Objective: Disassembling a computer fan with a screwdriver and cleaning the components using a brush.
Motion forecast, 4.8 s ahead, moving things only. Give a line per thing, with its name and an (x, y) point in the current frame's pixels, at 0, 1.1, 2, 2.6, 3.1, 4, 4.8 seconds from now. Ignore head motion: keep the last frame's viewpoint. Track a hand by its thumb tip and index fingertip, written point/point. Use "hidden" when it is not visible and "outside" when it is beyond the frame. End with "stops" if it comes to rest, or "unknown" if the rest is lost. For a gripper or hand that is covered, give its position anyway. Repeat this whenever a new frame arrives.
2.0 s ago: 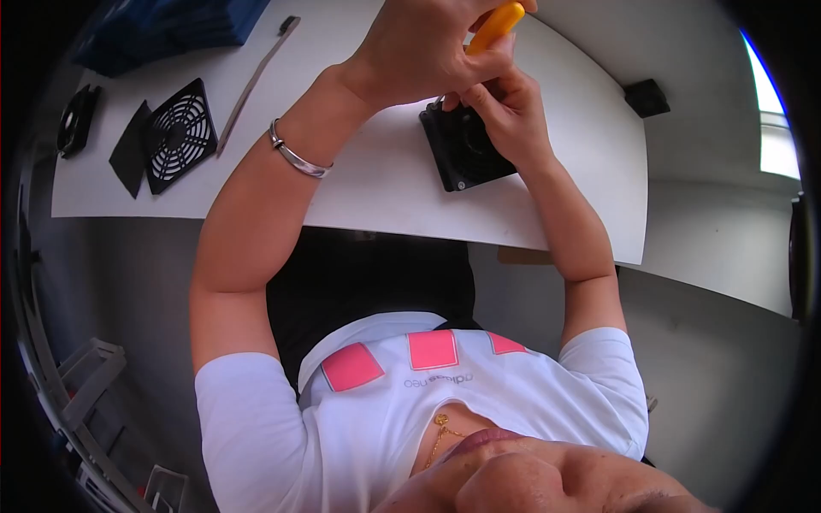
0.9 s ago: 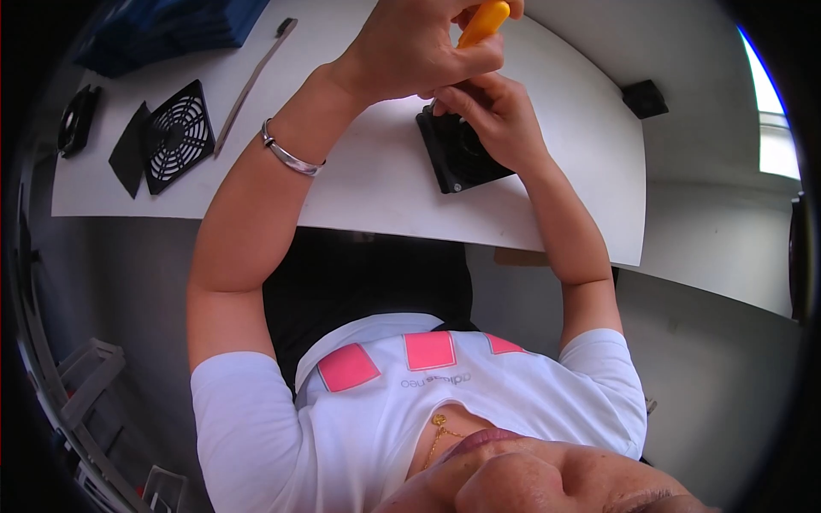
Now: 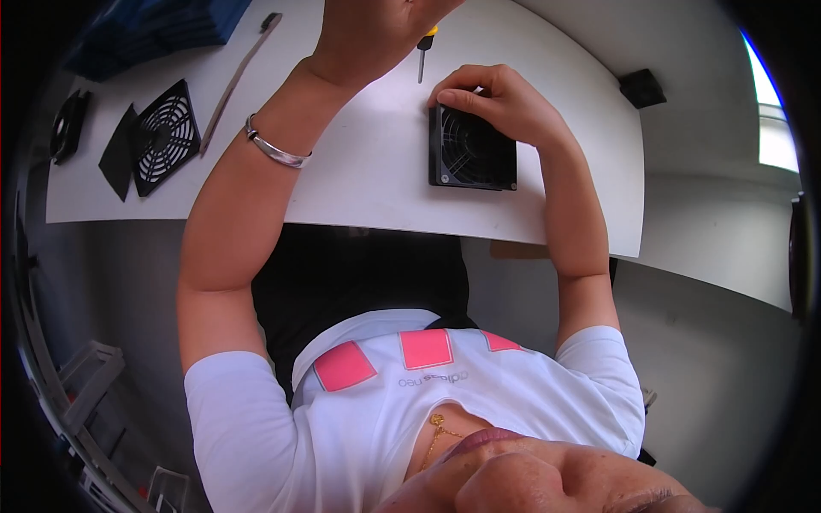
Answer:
black computer fan with wire grille: (473, 142) (451, 121) (450, 123) (450, 122) (448, 125) stops
yellow-handled screwdriver: (427, 33) (425, 34) (441, 25) (431, 20) (454, 35) (462, 31) (460, 29)
left hand: outside outside (491, 5)/outside outside (511, 29)/(488, 8) (508, 27)/outside (497, 16)/outside
right hand: (436, 90)/(436, 96) (455, 64)/(449, 70) (436, 79)/(426, 48) (434, 71)/(418, 52) (435, 71)/(416, 61) (439, 64)/(427, 50) (435, 62)/(430, 46)

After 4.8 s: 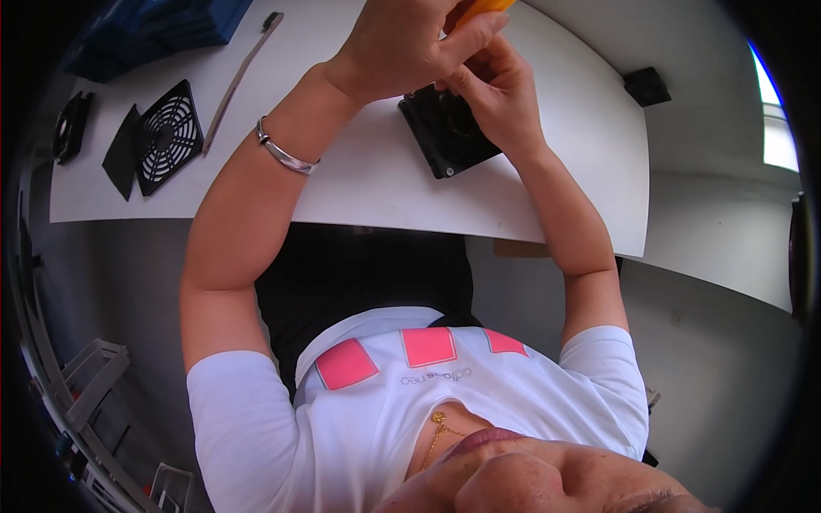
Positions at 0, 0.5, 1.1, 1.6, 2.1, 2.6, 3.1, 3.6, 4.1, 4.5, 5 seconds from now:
black computer fan with wire grille: (450, 128) (485, 138) (460, 139) (454, 126) (455, 121) (453, 122) (443, 125) stops
yellow-handled screwdriver: (463, 28) (434, 27) (433, 27) (440, 50) (430, 43) (444, 29) (447, 29) (438, 35) (453, 34) (446, 43) (440, 35)
left hand: (500, 15)/outside outside outside outside outside (494, 9)/outside (486, 17)/outside (496, 5)/outside (510, 25)/(502, 3) (502, 11)/outside (505, 26)/outside
right hand: (438, 61)/(433, 45) (439, 100)/(440, 92) (454, 80)/(449, 85) (462, 71)/(457, 82) (468, 68)/(465, 81) (451, 60)/(451, 39) (426, 70)/(412, 51) (420, 72)/(416, 56) (429, 71)/(413, 62) (445, 59)/(416, 44) (437, 58)/(414, 53)

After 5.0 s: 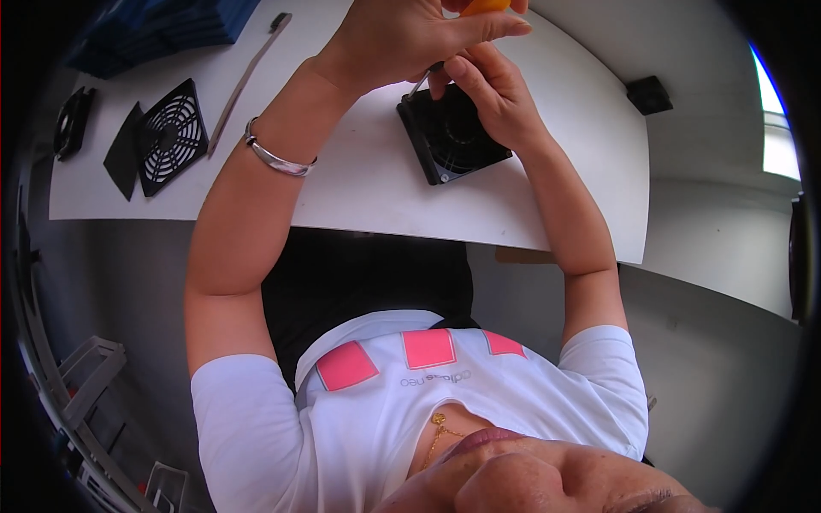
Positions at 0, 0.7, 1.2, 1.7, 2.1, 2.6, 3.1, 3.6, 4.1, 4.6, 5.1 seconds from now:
black computer fan with wire grille: (454, 131) (455, 133) (453, 134) (497, 158) (466, 134) (460, 123) stops
yellow-handled screwdriver: (453, 42) (465, 60) (464, 56) (444, 28) (439, 21) (449, 41) (445, 32) (447, 32) (451, 42) (455, 39) (460, 46)
left hand: (518, 36)/(510, 7) (524, 41)/(528, 22) (520, 41)/(529, 16) outside outside outside outside outside (501, 3)/outside (494, 4)/outside (510, 23)/(521, 8)
right hand: (447, 65)/(423, 59) (445, 63)/(430, 57) (418, 94)/(408, 91) (455, 120)/(462, 118) (472, 77)/(473, 85) (479, 76)/(478, 90) (478, 73)/(480, 88) (477, 73)/(475, 80) (443, 69)/(436, 49) (441, 69)/(433, 52) (459, 64)/(439, 40)

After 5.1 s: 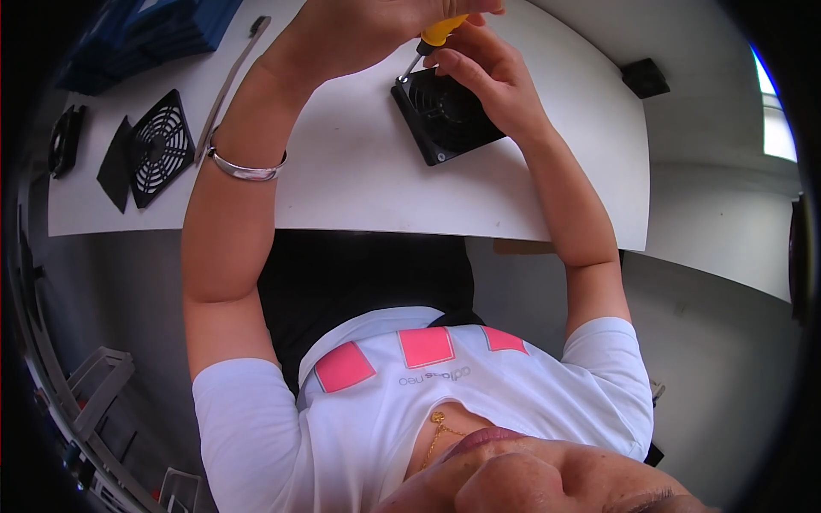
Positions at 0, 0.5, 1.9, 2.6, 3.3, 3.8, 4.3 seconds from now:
yellow-handled screwdriver: (436, 35) (445, 29) (436, 34) (429, 25) (447, 39) (414, 20) (435, 35)
left hand: (486, 6)/outside (504, 35)/outside (484, 14)/outside outside (502, 7)/outside outside (483, 22)/outside
right hand: (440, 53)/(419, 31) (428, 64)/(407, 54) (417, 71)/(403, 60) (422, 75)/(405, 68) (415, 77)/(404, 71) (414, 73)/(401, 68) (427, 63)/(405, 56)

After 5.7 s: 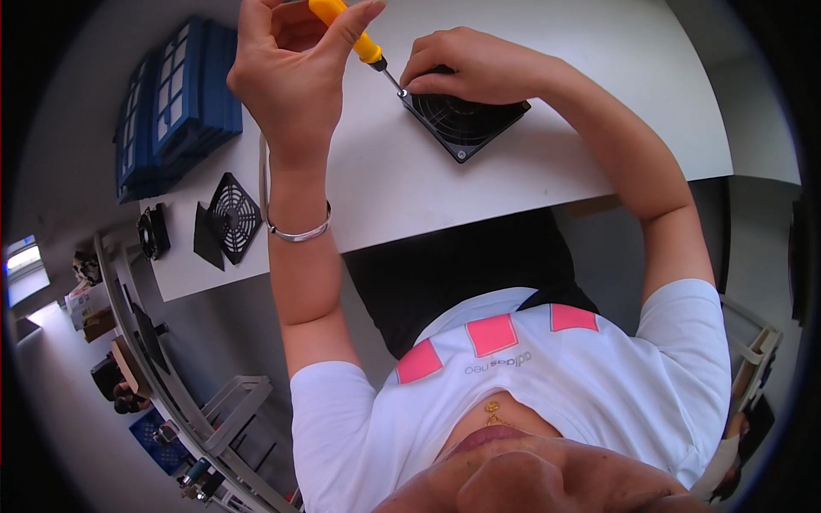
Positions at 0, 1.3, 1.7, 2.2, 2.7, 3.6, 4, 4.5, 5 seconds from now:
black computer fan with wire grille: (464, 108) (465, 125) (458, 123) (446, 98) (445, 98) (441, 100) (442, 101) (443, 102) (443, 135)
yellow-handled screwdriver: (363, 46) (361, 24) (347, 21) (339, 47) (363, 48) (368, 55) (368, 56) (355, 40) (380, 37)
left hand: (366, 3)/outside outside outside outside (365, 13)/outside (380, 34)/outside (384, 35)/outside (349, 25)/outside (374, 9)/outside
right hand: (412, 87)/(410, 84) (414, 98)/(419, 90) (414, 80)/(422, 78) (430, 45)/(435, 57) (437, 44)/(437, 55) (439, 61)/(436, 60) (439, 63)/(433, 62) (435, 61)/(433, 59) (424, 96)/(419, 95)

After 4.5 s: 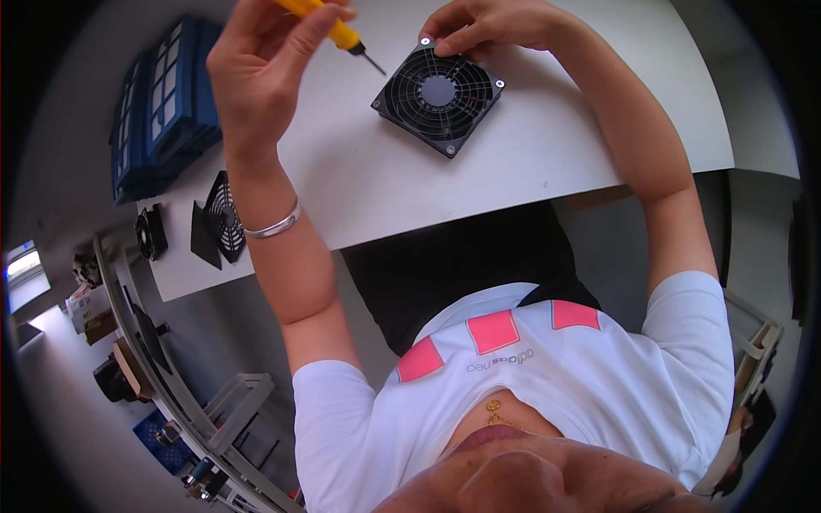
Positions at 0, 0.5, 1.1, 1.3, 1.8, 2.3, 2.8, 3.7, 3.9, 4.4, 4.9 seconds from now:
black computer fan with wire grille: (437, 96) (438, 129) (436, 130) (435, 130) (431, 132) (422, 136) (416, 137) (433, 131) (447, 124) (428, 140) (423, 144)
yellow-handled screwdriver: (344, 35) (369, 31) (374, 34) (373, 32) (382, 35) (346, 48) (369, 47) (302, 100) (319, 108) (308, 120) (354, 116)
left hand: (337, 20)/outside (362, 3)/outside (366, 5)/outside (364, 4)/outside (400, 27)/(361, 2) (352, 27)/(298, 45) (360, 31)/(332, 31) (300, 119)/(294, 95) (319, 127)/(308, 108) (315, 133)/(299, 112) (354, 126)/(358, 101)
right hand: (429, 54)/(426, 53) (418, 90)/(413, 89) (417, 90)/(412, 91) (417, 90)/(413, 92) (418, 91)/(416, 88) (412, 96)/(409, 91) (406, 94)/(399, 94) (406, 82)/(418, 84) (422, 73)/(434, 78) (415, 94)/(414, 89) (414, 103)/(412, 91)

